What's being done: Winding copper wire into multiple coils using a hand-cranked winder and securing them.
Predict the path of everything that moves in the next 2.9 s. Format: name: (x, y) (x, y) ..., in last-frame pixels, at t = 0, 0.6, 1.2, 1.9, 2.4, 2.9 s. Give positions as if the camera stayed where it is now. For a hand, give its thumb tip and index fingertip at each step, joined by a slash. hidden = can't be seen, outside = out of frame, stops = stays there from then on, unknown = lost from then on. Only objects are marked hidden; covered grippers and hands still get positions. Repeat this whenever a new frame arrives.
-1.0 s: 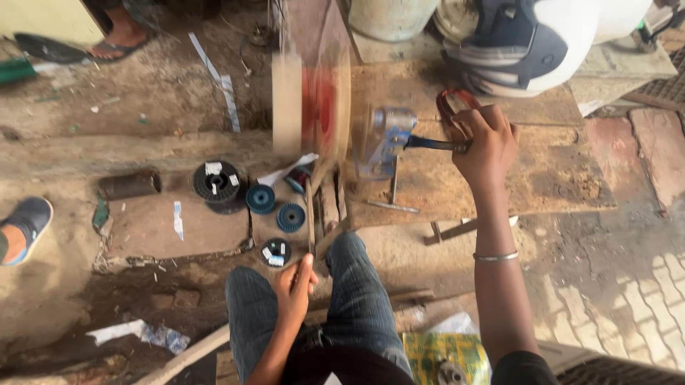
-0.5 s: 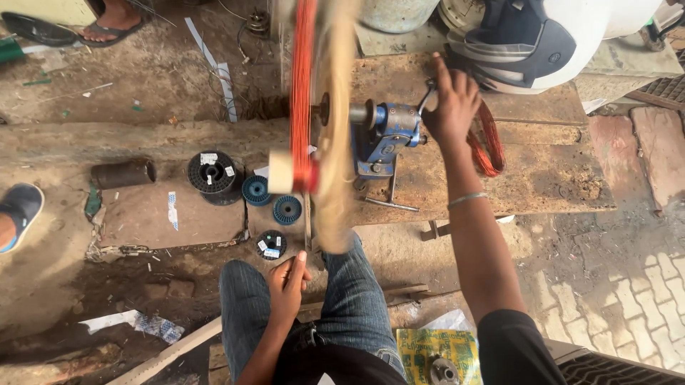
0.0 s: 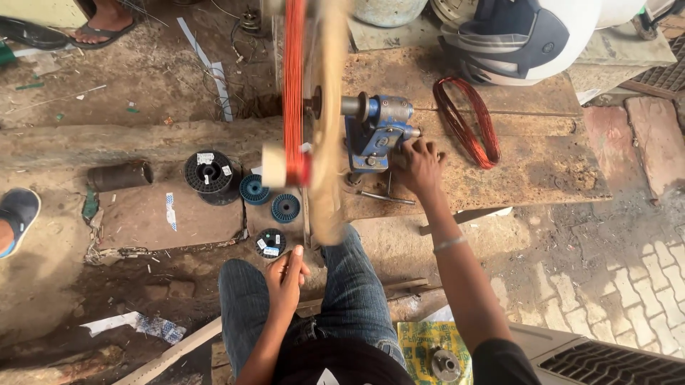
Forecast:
winder crank handle: (407, 158) (458, 144) (429, 86) (411, 163) (412, 161) (413, 157)
wooden winding frame with copper coil: (310, 107) (313, 99) (312, 106) (316, 106) (329, 73) (330, 101)
left hand: (298, 249)/(304, 272) (299, 251)/(306, 274) (293, 246)/(303, 273) (294, 208)/(301, 237) (294, 92)/(284, 21) (322, 78)/(317, 69)
right hand: (390, 164)/(401, 146) (458, 124)/(457, 131) (426, 97)/(428, 64) (393, 165)/(408, 145) (373, 53)/(368, 49) (360, 104)/(364, 23)

